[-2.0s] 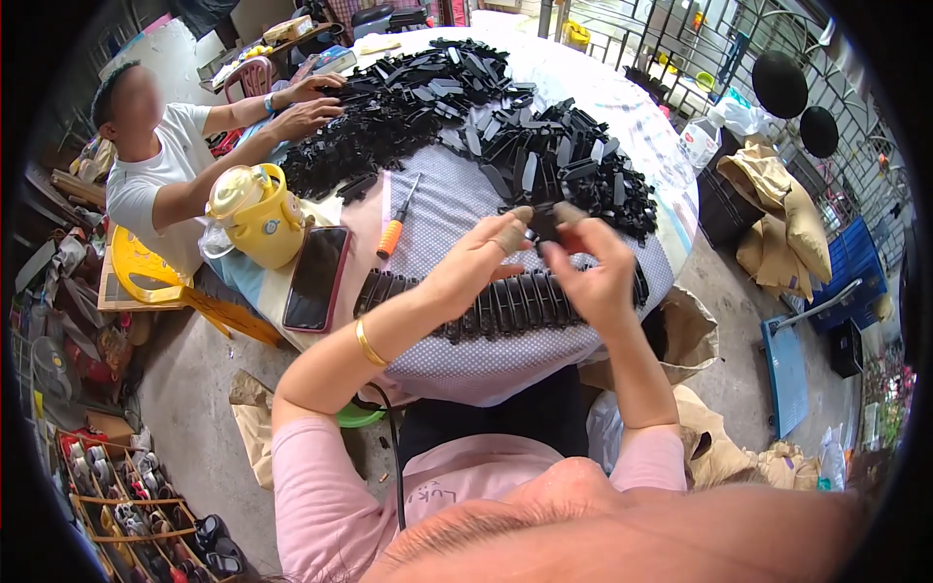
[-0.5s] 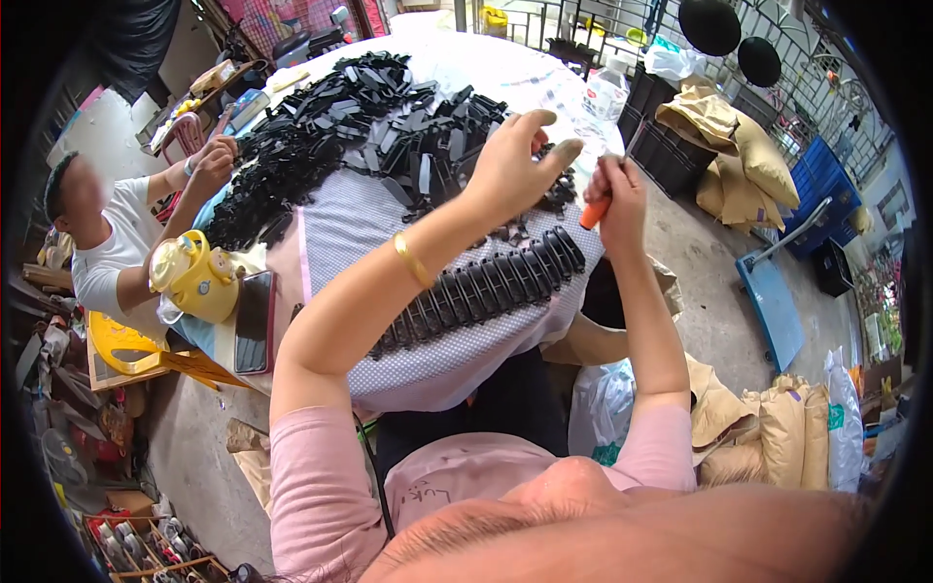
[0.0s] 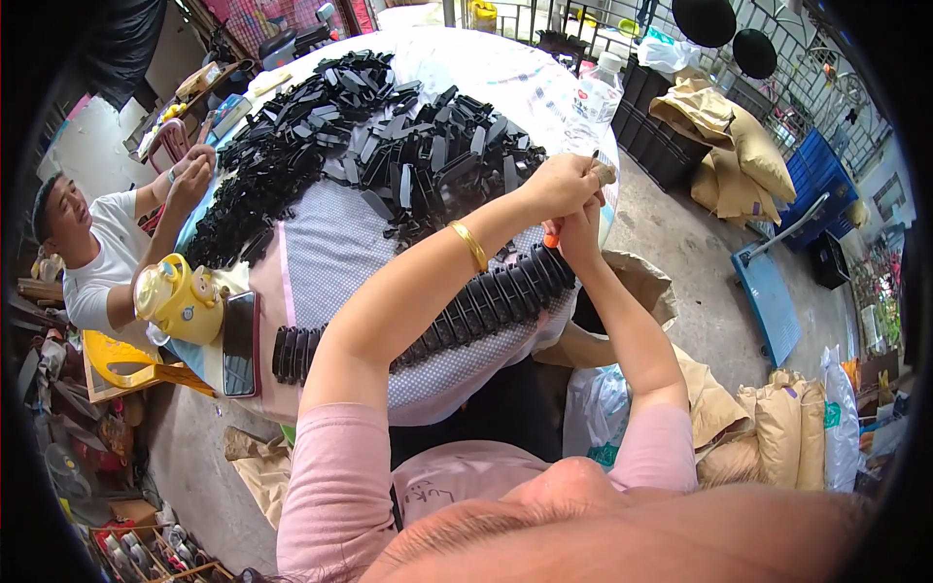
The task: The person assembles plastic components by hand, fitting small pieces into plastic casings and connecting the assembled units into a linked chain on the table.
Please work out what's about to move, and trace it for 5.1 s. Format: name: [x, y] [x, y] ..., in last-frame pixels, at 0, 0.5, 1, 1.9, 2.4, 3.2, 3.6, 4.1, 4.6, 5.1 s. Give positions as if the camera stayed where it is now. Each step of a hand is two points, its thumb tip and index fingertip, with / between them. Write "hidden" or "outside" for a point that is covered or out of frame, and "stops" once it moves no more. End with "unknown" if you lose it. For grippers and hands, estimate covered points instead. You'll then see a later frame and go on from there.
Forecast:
orange-handled screwdriver: [554, 236] [549, 244] [539, 250] [518, 261] [510, 265] [488, 275] [477, 276] [471, 281] [455, 286] [447, 291]
left hand: [604, 175]/[604, 181] [599, 180]/[592, 190] [583, 179]/[585, 187] [550, 177]/[556, 185] [546, 182]/[551, 191] [509, 185]/[520, 191] [496, 184]/[509, 191] [483, 187]/[500, 191] [462, 197]/[478, 202] [462, 199]/[475, 203]
right hand: [560, 185]/[549, 206] [557, 196]/[551, 195] [542, 203]/[535, 205] [509, 216]/[504, 217] [504, 215]/[500, 223] [474, 218]/[470, 238] [459, 219]/[458, 244] [450, 222]/[450, 247] [435, 228]/[433, 252] [432, 231]/[428, 247]

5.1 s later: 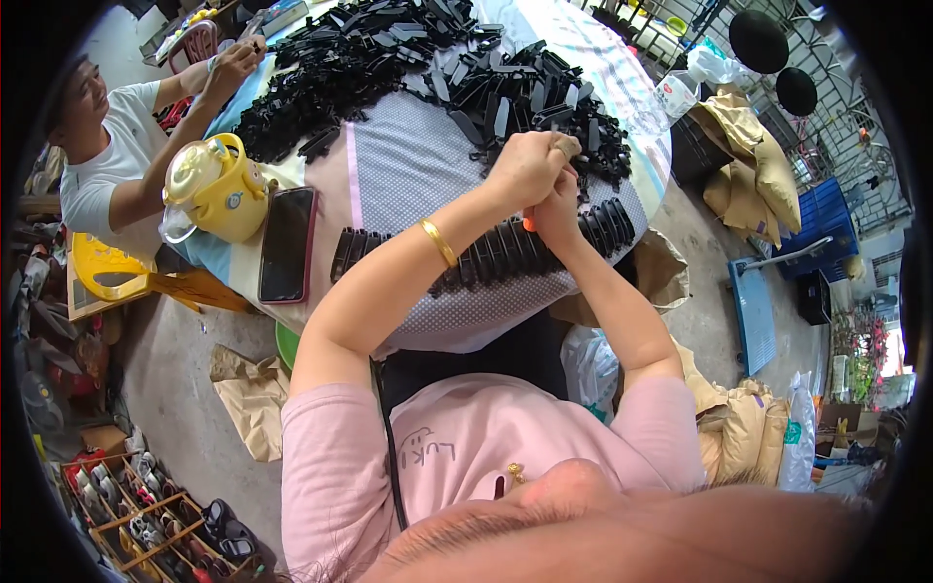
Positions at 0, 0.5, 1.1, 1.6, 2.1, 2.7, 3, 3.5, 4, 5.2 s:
orange-handled screwdriver: [529, 223] [515, 223] [505, 223] [491, 228] [479, 229] [459, 234] [446, 230] [432, 237] [415, 232] [389, 243]
left hand: [570, 144]/[573, 152] [539, 139]/[547, 145] [538, 142]/[545, 147] [519, 146]/[530, 150] [502, 142]/[513, 142] [476, 152]/[488, 151] [462, 142]/[477, 144] [449, 151]/[462, 152] [429, 143]/[447, 142] [403, 153]/[417, 155]
right hand: [532, 164]/[522, 178] [507, 162]/[498, 177] [505, 162]/[498, 181] [482, 169]/[477, 188] [471, 166]/[466, 187] [455, 163]/[445, 173] [430, 163]/[427, 189] [414, 173]/[415, 201] [397, 171]/[399, 195] [368, 177]/[369, 202]

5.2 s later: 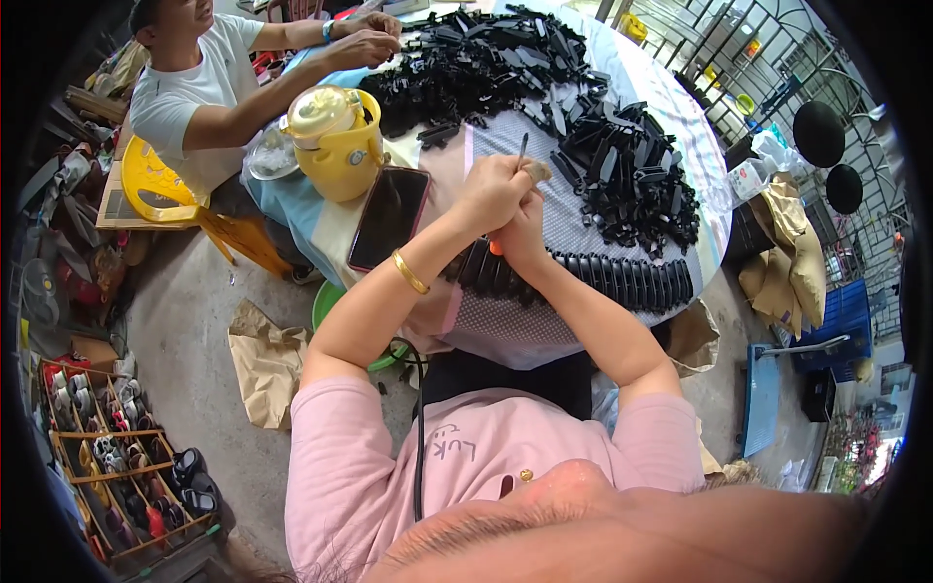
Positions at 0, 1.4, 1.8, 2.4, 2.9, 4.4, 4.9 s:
orange-handled screwdriver: [497, 245] [461, 222] [460, 139] [580, 220] stops
long bunch of black plastic casings: [488, 270] [488, 270] [488, 270] [506, 265] [491, 251] [488, 228] [487, 224]
left hand: [530, 169]/[538, 174] [479, 144]/[495, 146] [485, 142]/[486, 134] [496, 310]/[492, 228] [483, 277]/[488, 223] [489, 217]/[474, 185] [480, 201]/[473, 183]
right hand: [497, 179]/[489, 201] [449, 160]/[447, 186] [452, 165]/[454, 180] [545, 309]/[543, 243] [509, 293]/[513, 237] [502, 252]/[525, 207] [499, 229]/[534, 191]

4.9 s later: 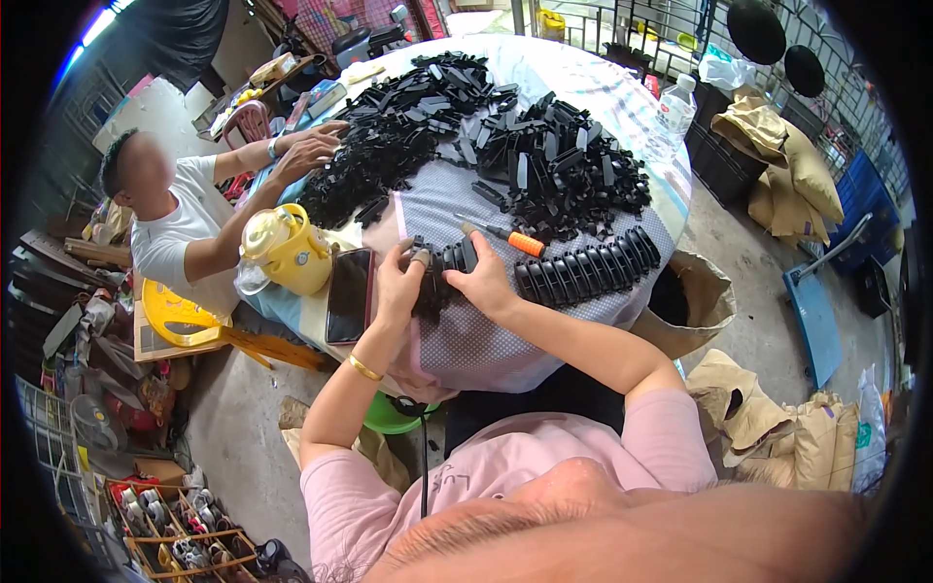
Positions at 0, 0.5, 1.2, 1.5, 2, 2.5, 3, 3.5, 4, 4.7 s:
long bunch of black plastic casings: [442, 271] [440, 268] [438, 273] [440, 276] [441, 275] [434, 265] [430, 273] [429, 268] [415, 255] [704, 263]
left hand: [420, 255]/[413, 242] [425, 258]/[416, 238] [430, 259]/[417, 238] [430, 259]/[417, 237] [436, 259]/[425, 236] [431, 263]/[425, 233] [430, 266]/[425, 236] [427, 260]/[420, 230] [411, 250]/[401, 213] [705, 234]/[707, 216]
right hand: [443, 274]/[464, 227] [430, 287]/[452, 229] [432, 311]/[450, 236] [437, 312]/[453, 236] [436, 312]/[450, 233] [430, 303]/[434, 245] [428, 318]/[416, 261] [428, 313]/[414, 262] [418, 302]/[401, 255] [686, 284]/[712, 236]

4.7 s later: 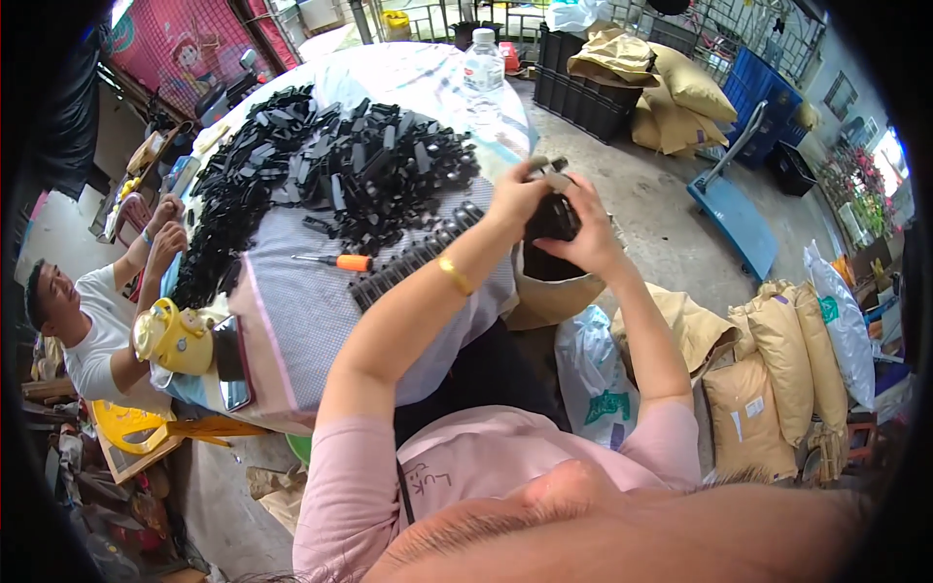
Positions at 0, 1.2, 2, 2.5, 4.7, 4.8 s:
bunch of black plastic casings: [455, 229] [462, 255] hidden hidden hidden hidden
left hand: [545, 181]/[546, 162] [468, 296]/[441, 241] [416, 316]/[393, 262] [387, 301]/[361, 279] [562, 223]/[552, 191] [551, 222]/[547, 191]
right hand: [539, 241]/[548, 181] [470, 271]/[463, 236] [532, 241]/[543, 219] [407, 313]/[404, 247] [582, 256]/[588, 227] [583, 254]/[590, 228]

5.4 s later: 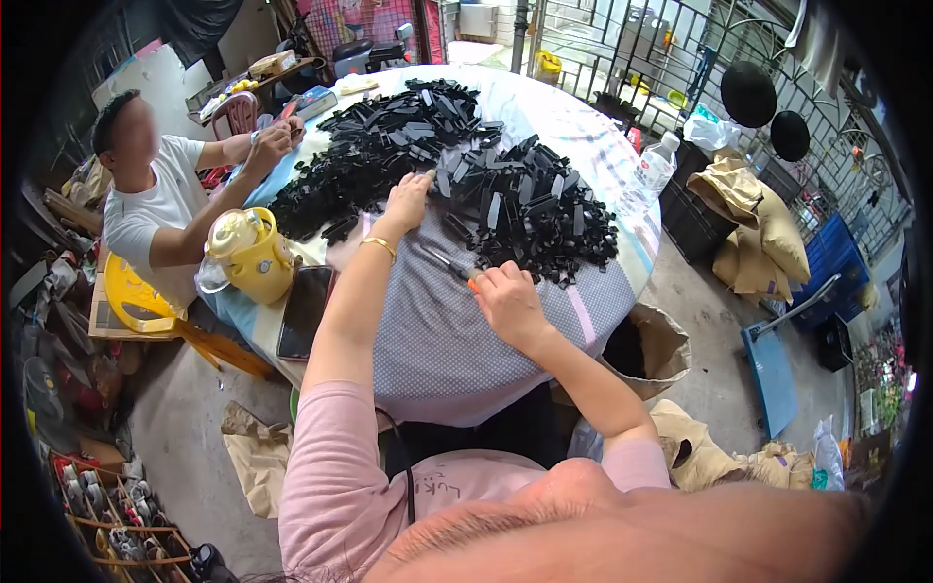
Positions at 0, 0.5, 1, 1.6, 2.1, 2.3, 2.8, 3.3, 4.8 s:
orange-handled screwdriver: [465, 274] [647, 310] [607, 263] [598, 267] stops
black plastic casing: hidden [432, 181] [465, 270] [485, 293] [491, 303] [491, 305] [493, 300] [480, 322] [480, 322]
black plastic casing: hidden hidden hidden hidden hidden hidden [456, 231] [456, 231] [462, 274]
left hand: [415, 198]/[430, 174] [431, 187]/[430, 175] [465, 258]/[475, 257] [478, 284]/[498, 276] [484, 297]/[493, 284] [484, 297]/[495, 283] [486, 296]/[498, 281] [435, 250]/[437, 241] [456, 270]/[466, 252]
right hand: [479, 303]/[475, 278] [649, 321]/[656, 315] [604, 261]/[602, 249] [571, 282]/[573, 273] [503, 286]/[505, 279] [500, 294]/[499, 284] [490, 316]/[498, 302] [465, 264]/[470, 238] [480, 260]/[481, 253]

